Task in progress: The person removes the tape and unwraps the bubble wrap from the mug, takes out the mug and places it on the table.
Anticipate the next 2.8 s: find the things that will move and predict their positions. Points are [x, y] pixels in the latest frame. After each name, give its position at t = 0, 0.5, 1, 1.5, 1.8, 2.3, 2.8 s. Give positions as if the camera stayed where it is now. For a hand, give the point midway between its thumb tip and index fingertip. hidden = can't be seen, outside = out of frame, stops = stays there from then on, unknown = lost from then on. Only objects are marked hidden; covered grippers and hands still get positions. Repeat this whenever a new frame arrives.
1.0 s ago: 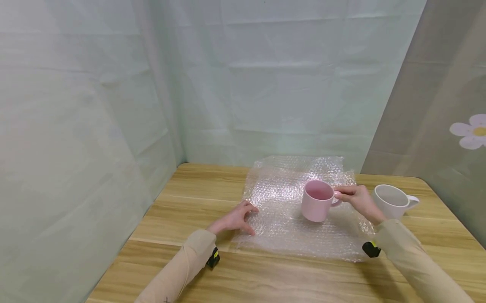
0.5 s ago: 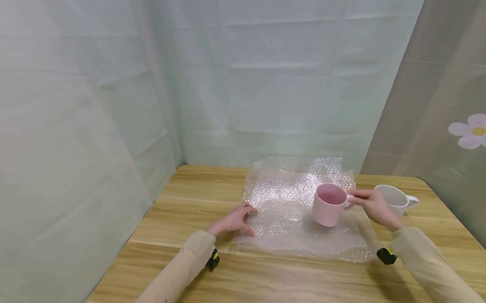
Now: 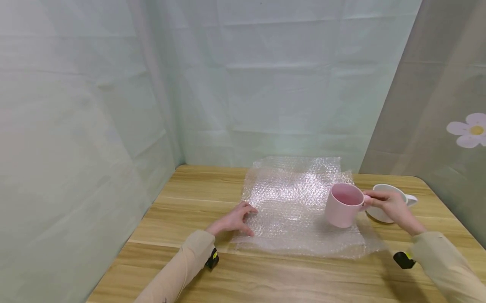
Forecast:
pink mug: [344, 205] [363, 208] [376, 213] [391, 219] [398, 221] [405, 227] hidden
right hand: [356, 197] [376, 202] [389, 205] [405, 210] [412, 213] [417, 220] unknown

